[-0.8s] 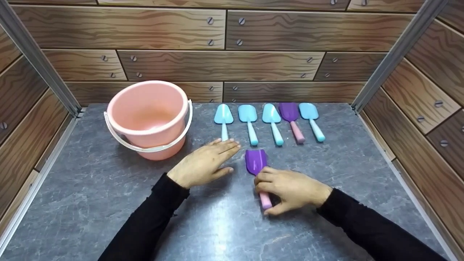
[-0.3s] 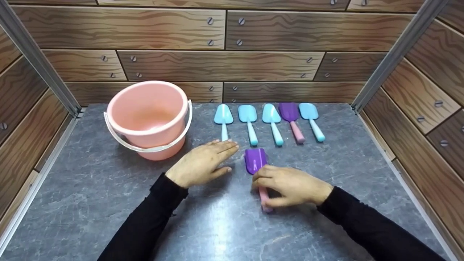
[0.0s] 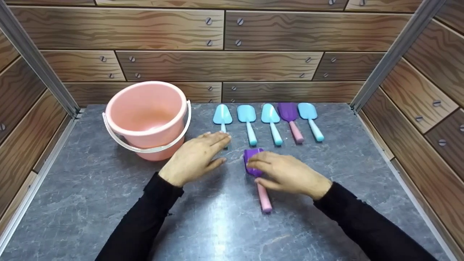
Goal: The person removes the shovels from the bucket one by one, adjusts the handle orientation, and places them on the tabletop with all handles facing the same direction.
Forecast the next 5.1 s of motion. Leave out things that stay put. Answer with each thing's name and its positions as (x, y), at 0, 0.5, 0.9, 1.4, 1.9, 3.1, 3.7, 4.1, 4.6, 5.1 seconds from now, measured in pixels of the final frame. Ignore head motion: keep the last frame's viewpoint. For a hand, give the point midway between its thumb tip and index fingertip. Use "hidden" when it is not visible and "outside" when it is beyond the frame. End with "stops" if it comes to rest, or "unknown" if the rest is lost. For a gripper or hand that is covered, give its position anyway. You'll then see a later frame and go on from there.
green toy shovel with orange handle: hidden hidden hidden hidden hidden hidden (145, 126) (150, 125) (151, 116) (149, 103)
left hand: (236, 152) (227, 140) (218, 133) (199, 119) (169, 110) (164, 135) (152, 136) (159, 132) (161, 116) (160, 104)
right hand: (258, 176) (256, 153) (255, 143) (248, 145) (244, 150) (237, 161) (238, 160) (238, 159) (240, 158) (242, 156)

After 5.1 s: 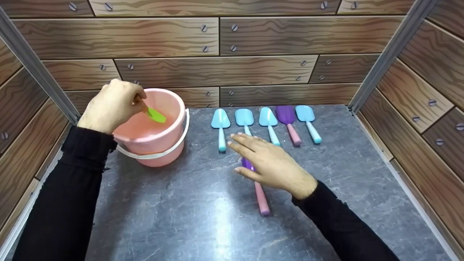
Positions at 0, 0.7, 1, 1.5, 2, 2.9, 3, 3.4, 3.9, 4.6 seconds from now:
green toy shovel with orange handle: (146, 109) (146, 99) (146, 97) (152, 89) (167, 96) (194, 129) (197, 133) (207, 147) (215, 162) hidden
left hand: (157, 110) (151, 101) (153, 101) (158, 96) (174, 104) (205, 133) (208, 137) (220, 155) (229, 174) unknown
right hand: (239, 159) (242, 156) (245, 156) (248, 155) (252, 155) (261, 152) (262, 152) (263, 158) (266, 169) unknown

